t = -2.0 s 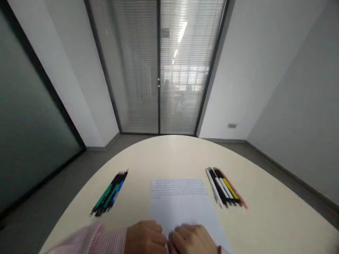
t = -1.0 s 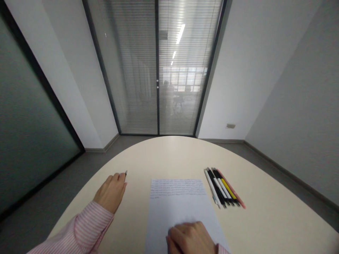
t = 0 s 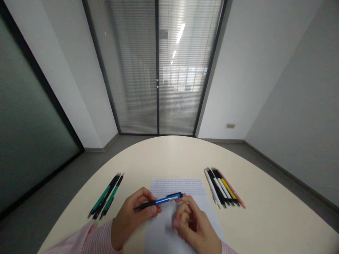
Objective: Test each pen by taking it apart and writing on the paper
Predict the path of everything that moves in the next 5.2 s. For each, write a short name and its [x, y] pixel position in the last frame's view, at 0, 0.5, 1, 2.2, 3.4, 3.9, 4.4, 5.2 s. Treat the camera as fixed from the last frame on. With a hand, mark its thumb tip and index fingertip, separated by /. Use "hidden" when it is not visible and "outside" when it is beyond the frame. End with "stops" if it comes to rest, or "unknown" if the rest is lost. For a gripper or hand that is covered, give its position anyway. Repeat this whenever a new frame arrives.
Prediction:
blue pen with black grip: [160, 201] [180, 205] [184, 211] [184, 210] [184, 208] [185, 206] [187, 207] [186, 211]
left hand: [159, 207]/[153, 204] [163, 212]/[159, 207] [161, 216]/[161, 213] [157, 206]/[160, 220] [159, 213]/[151, 212] [150, 205]/[153, 204] [148, 205]/[156, 193] [156, 215]/[163, 220]
right hand: [171, 221]/[174, 203] [187, 200]/[183, 197] [180, 211]/[177, 208] [181, 211]/[178, 206] [182, 208]/[179, 203] [184, 205]/[181, 201] [184, 206]/[182, 202] [181, 211]/[178, 209]

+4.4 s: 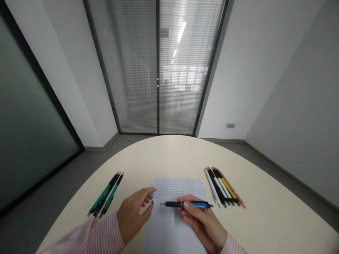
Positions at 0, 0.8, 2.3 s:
blue pen with black grip: [186, 205] [188, 210] [198, 202]
left hand: [148, 203]/[156, 192] [156, 212]/[162, 218] [158, 205]/[152, 214]
right hand: [184, 204]/[182, 201] [181, 209]/[178, 207] [192, 198]/[188, 198]

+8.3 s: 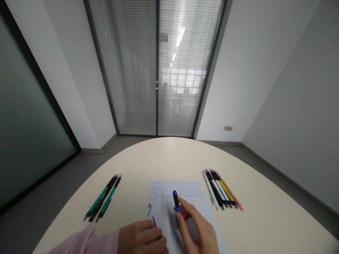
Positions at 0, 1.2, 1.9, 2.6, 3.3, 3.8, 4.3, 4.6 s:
blue pen with black grip: [178, 210] [174, 217] [174, 217] [175, 219] [173, 220] [172, 220] [176, 212] [175, 214]
small metal pen tip cone: [149, 205] [149, 205] [149, 205] [149, 205] hidden hidden [149, 206] [148, 197]
small pen spring: [149, 212] hidden [132, 230] [142, 216] [151, 202] [155, 199] [158, 196] [155, 202]
thin ink refill: [156, 225] [148, 210] hidden hidden hidden hidden hidden hidden
left hand: [169, 249]/[166, 251] [144, 208]/[144, 210] [129, 239]/[136, 231] [143, 189]/[143, 189] [149, 198]/[147, 199] [151, 211]/[152, 195] [149, 205]/[151, 204] [151, 199]/[148, 197]
right hand: [179, 217]/[177, 201] [177, 223]/[167, 212] [177, 221]/[168, 210] [175, 222]/[168, 212] [176, 222]/[167, 213] [175, 222]/[167, 214] [179, 215]/[173, 209] [178, 217]/[170, 210]

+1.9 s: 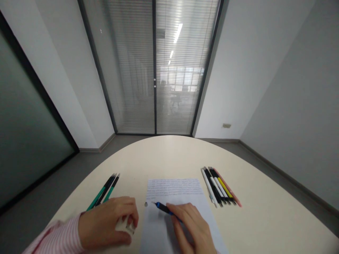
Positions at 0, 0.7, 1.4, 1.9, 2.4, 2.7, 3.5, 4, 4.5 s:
small metal pen tip cone: [146, 204] [146, 204] hidden hidden [148, 205] [147, 196] [151, 208] [152, 211] [152, 211]
small pen spring: [130, 229] [140, 215] [149, 201] [153, 198] [156, 195] [153, 201] hidden hidden hidden
left hand: [128, 238]/[134, 230] [140, 188]/[140, 188] [146, 197]/[145, 198] [150, 210]/[150, 193] [148, 204]/[149, 203] [149, 197]/[147, 196] [153, 211]/[150, 208] [153, 215]/[152, 212] [153, 215]/[152, 211]
right hand: [175, 219]/[167, 208] [174, 220]/[166, 211] [175, 220]/[166, 212] [174, 220]/[166, 212] [178, 214]/[171, 207] [177, 216]/[169, 209] [177, 219]/[165, 208] [172, 220]/[167, 219] [169, 221]/[167, 220]

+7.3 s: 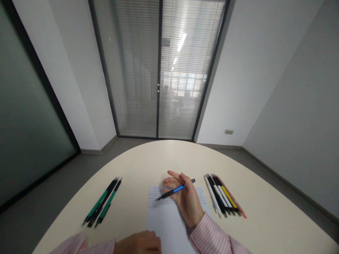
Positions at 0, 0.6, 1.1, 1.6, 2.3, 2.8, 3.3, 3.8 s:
blue pen with black grip: [176, 190] [178, 198] [175, 195] [174, 195] [178, 193] [192, 201] [193, 209] [206, 198]
small metal pen tip cone: [158, 199] hidden hidden hidden hidden hidden [178, 234] [198, 222]
right hand: [181, 172]/[170, 174] [160, 194]/[162, 197] [158, 196]/[164, 205] [159, 197]/[165, 204] [161, 193]/[167, 201] [184, 184]/[177, 196] [208, 181]/[203, 210] [216, 178]/[205, 182]

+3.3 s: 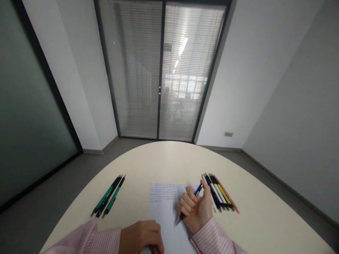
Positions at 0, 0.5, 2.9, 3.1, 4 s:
blue pen with black grip: [191, 202] [202, 193] [229, 192] stops
small metal pen tip cone: [177, 223] [194, 212] hidden hidden hidden
left hand: outside outside [166, 245]/[158, 253] [141, 191]/[146, 194] [123, 184]/[128, 176]
right hand: [204, 178]/[199, 203] [211, 174]/[202, 179] [178, 231]/[175, 236] stops

